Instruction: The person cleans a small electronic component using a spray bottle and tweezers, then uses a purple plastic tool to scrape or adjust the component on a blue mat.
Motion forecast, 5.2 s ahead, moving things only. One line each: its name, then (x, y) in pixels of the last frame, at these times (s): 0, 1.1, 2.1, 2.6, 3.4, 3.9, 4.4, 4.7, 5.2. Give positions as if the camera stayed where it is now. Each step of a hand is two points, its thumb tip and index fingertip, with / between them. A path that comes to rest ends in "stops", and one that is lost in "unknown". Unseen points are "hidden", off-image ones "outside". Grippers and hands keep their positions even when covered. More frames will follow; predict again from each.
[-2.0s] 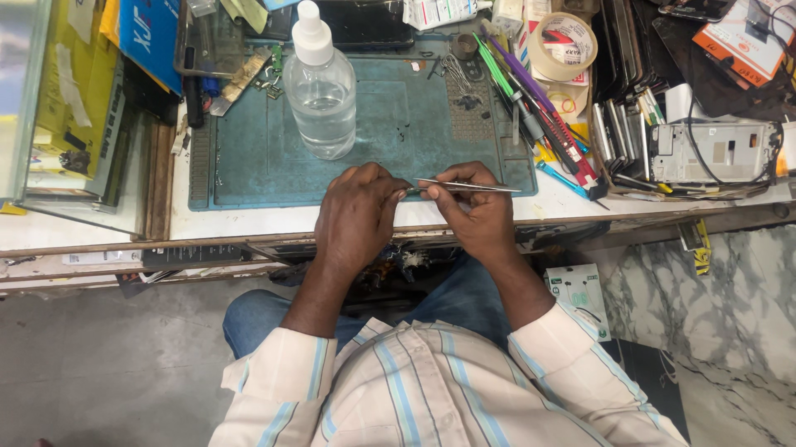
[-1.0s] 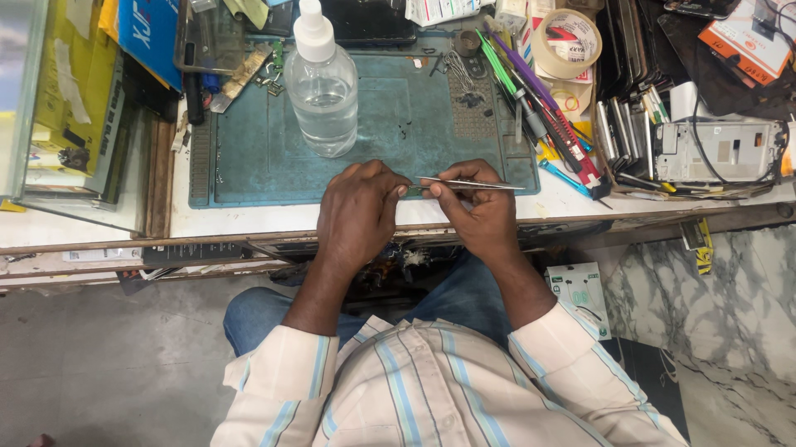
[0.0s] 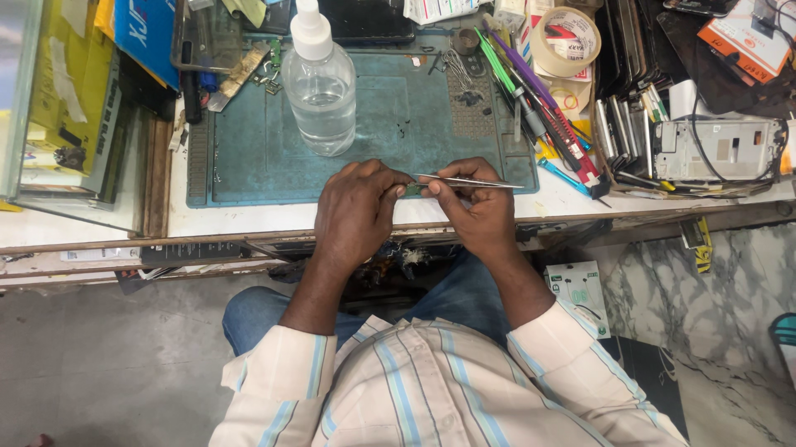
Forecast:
metal tweezers: (470, 181) (491, 164) (479, 172) (484, 171) (480, 185) (476, 188) (474, 189) (469, 192) (456, 194)
small green circuit board: (413, 189) (419, 198) (347, 240) (307, 263) (418, 185) (416, 186) stops
left hand: (402, 188)/(406, 182) (400, 200)/(405, 173) (90, 275)/outside (283, 273)/(271, 216) (402, 190)/(407, 179) (405, 195)/(404, 183) stops
right hand: (435, 185)/(443, 174) (480, 164)/(482, 152) (465, 169)/(473, 157) (466, 171)/(473, 159) (446, 186)/(459, 171) (440, 190)/(452, 176) (440, 192)/(452, 178) (435, 192)/(447, 180) (425, 188)/(434, 178)

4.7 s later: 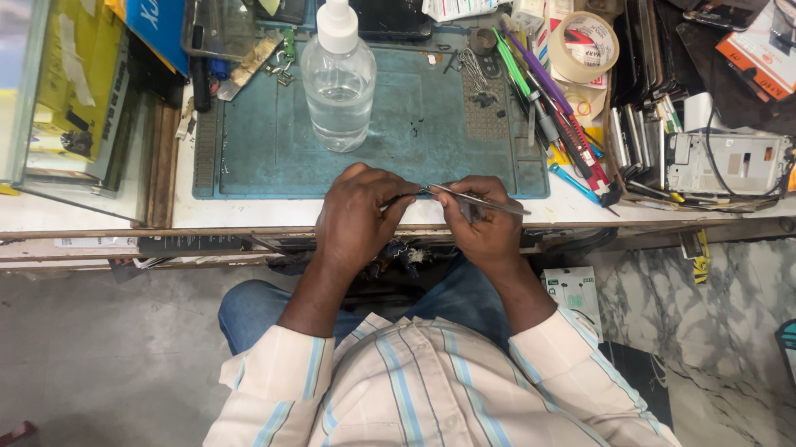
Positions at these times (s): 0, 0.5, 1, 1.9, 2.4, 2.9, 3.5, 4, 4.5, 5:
clear spray bottle with white cap: (338, 81) (338, 81) (338, 81) (338, 81) (217, 55) (219, 64) stops
metal tweezers: (479, 200) (466, 201) (499, 180) (472, 213) (474, 212) (474, 212) (488, 174) (487, 181) (461, 179) (490, 172)
small green circuit board: (424, 191) (420, 194) (427, 193) (410, 194) (414, 192) (414, 181) (409, 159) (438, 158) (418, 179) (421, 179)
left hand: (412, 201)/(414, 188) (409, 202)/(411, 191) (410, 202)/(412, 190) (375, 144)/(281, 85) (281, 110)/(190, 64) (393, 200)/(371, 168) (395, 176)/(393, 168) (431, 190)/(424, 174) (412, 184)/(406, 176) (405, 188)/(404, 183)
right hand: (444, 198)/(457, 187) (435, 194)/(444, 185) (464, 183)/(474, 172) (435, 201)/(435, 189) (436, 199)/(437, 185) (441, 195)/(442, 185) (458, 162)/(462, 143) (441, 167)/(450, 156) (450, 169)/(450, 155) (459, 175)/(469, 163)

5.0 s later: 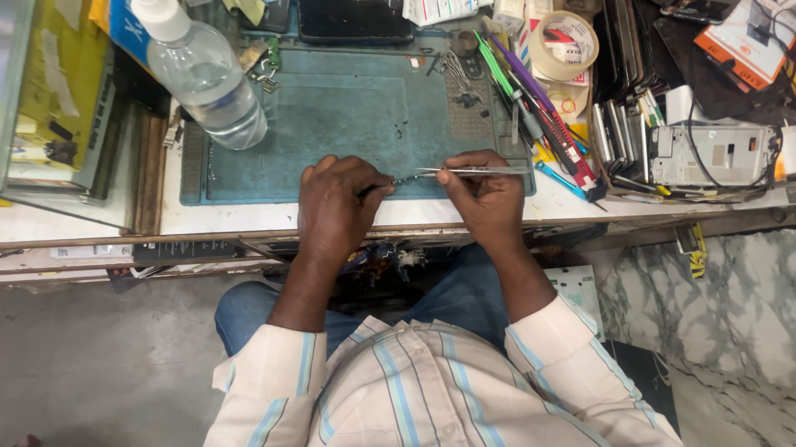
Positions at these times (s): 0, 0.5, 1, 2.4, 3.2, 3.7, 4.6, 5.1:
right hand: (443, 175)/(451, 164) (435, 177)/(446, 170) (435, 176)/(444, 168) (436, 172)/(445, 163) (436, 173)/(445, 165) (425, 182)/(436, 176) (431, 176)/(446, 171) (435, 172)/(446, 167)

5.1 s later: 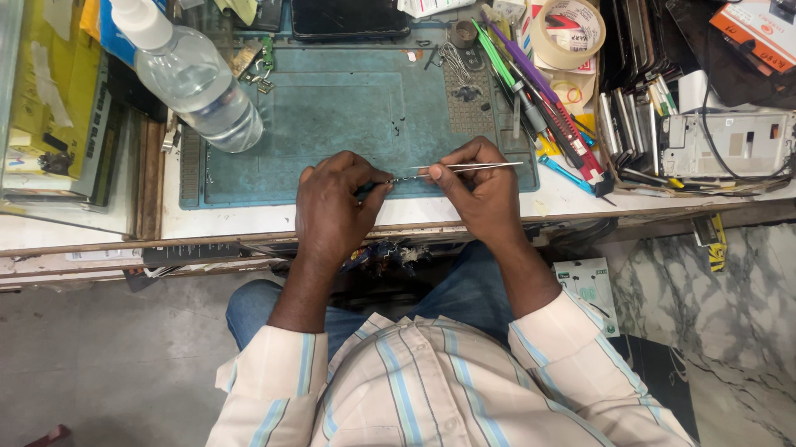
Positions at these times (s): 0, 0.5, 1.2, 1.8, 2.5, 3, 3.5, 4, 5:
metal tweezers: (468, 166) (472, 173) (466, 178) (477, 167) (473, 170) (469, 177) (474, 165) (470, 172) (487, 163)
right hand: (435, 169)/(447, 164) (438, 175)/(449, 165) (432, 178)/(440, 172) (447, 169)/(453, 162) (441, 172)/(448, 166) (435, 177)/(442, 171) (446, 170)/(454, 164) (436, 175)/(444, 172) (460, 165)/(468, 156)

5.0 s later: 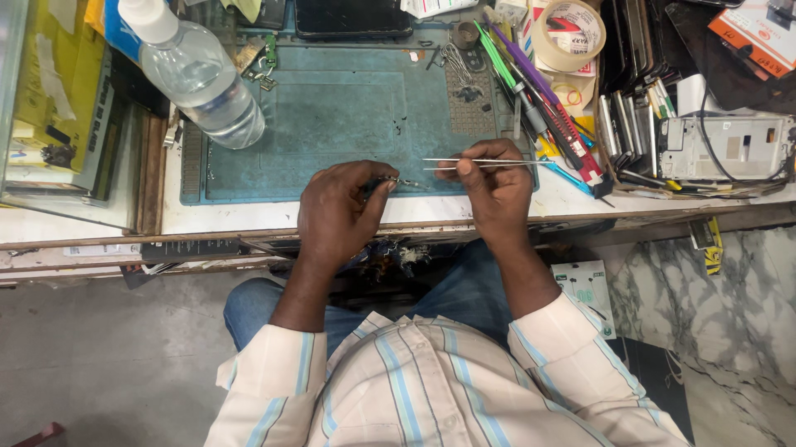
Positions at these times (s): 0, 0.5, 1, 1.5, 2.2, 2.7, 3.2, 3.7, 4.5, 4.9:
metal tweezers: (488, 163) (466, 187) (461, 200) (464, 188) (476, 170) (473, 160) (477, 156) (468, 166) stops
small green circuit board: (405, 183) (404, 173) (416, 164) (401, 172) (404, 177) stops
left hand: (392, 183)/(391, 175) (395, 169)/(394, 151) (410, 169)/(408, 150) (396, 177)/(405, 162) (384, 184)/(390, 175) (386, 186)/(391, 176) stops
right hand: (461, 164)/(468, 155) (425, 189)/(432, 176) (424, 185)/(431, 172) (425, 185)/(435, 173) (438, 172)/(446, 158) (442, 169)/(451, 155) (446, 170)/(453, 153) (437, 179)/(442, 169) stops

